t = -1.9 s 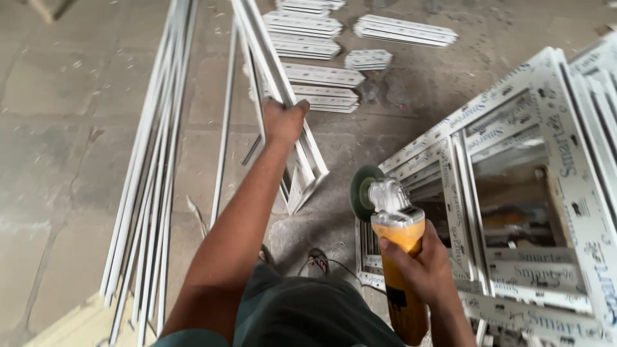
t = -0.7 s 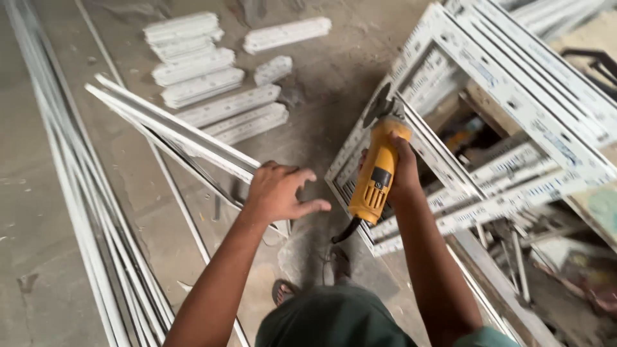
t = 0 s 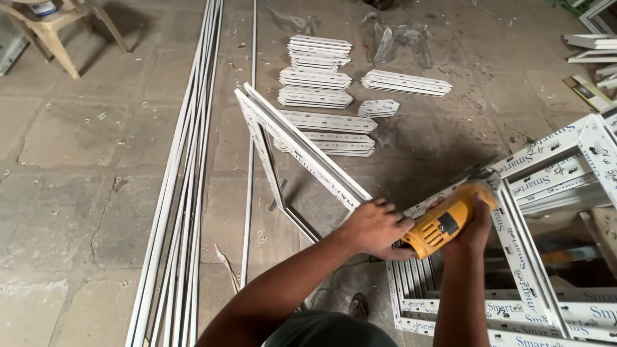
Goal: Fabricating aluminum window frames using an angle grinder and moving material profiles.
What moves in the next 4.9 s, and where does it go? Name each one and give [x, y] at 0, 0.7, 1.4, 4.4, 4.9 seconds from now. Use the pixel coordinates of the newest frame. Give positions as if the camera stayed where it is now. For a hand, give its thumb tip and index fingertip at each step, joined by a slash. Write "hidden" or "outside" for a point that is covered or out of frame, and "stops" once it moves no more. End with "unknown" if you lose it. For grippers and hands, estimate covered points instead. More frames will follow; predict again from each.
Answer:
yellow angle grinder: [451, 218] [447, 228] [462, 201] outside outside
small white window frame: [299, 169] [303, 170] [318, 161] [346, 192] [459, 258]
left hand: [413, 258]/[401, 221] [407, 262]/[401, 235] [432, 250]/[414, 234] [343, 140]/[359, 121] [466, 259]/[514, 253]
right hand: [477, 195]/[457, 190] [475, 207]/[452, 199] [486, 195]/[462, 176] outside outside

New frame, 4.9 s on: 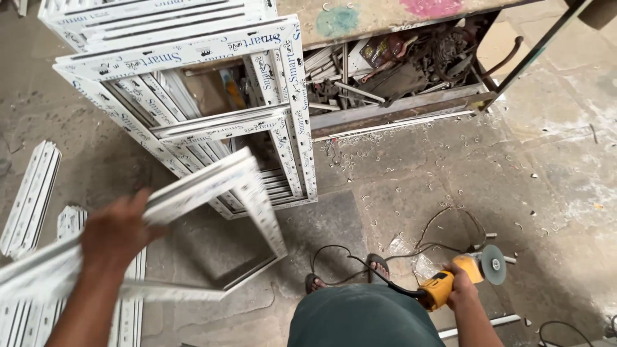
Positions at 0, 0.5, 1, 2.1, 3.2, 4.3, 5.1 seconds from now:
yellow angle grinder: [461, 276] [481, 249] [485, 295] [470, 213] [456, 46] outside [396, 51]
small white window frame: [169, 241] [216, 156] [189, 143] hidden hidden hidden hidden
left hand: [169, 234]/[147, 196] [236, 144]/[227, 115] [178, 127]/[153, 111] [347, 202]/[334, 187] [452, 88]/[449, 72] [448, 10]/[422, 15] [410, 69]/[381, 69]
right hand: [444, 264]/[444, 269] [463, 240]/[468, 242] [470, 284]/[476, 288] [455, 207]/[453, 211] [437, 60]/[449, 54] [499, 191]/[502, 209] outside

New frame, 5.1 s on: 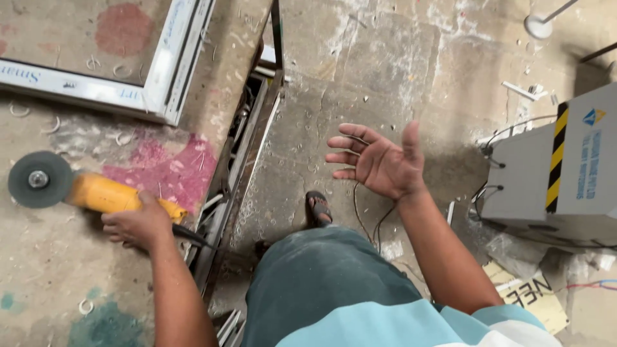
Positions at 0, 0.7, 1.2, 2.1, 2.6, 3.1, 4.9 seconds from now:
yellow angle grinder: [101, 193] [100, 166] [85, 202] hidden hidden hidden hidden
left hand: [144, 192]/[105, 217] [144, 160]/[95, 190] [304, 230]/[301, 210] [244, 246]/[240, 244] unknown
right hand: [417, 123]/[343, 128] [351, 216]/[348, 210] [423, 118]/[426, 124] [383, 275]/[383, 275] unknown

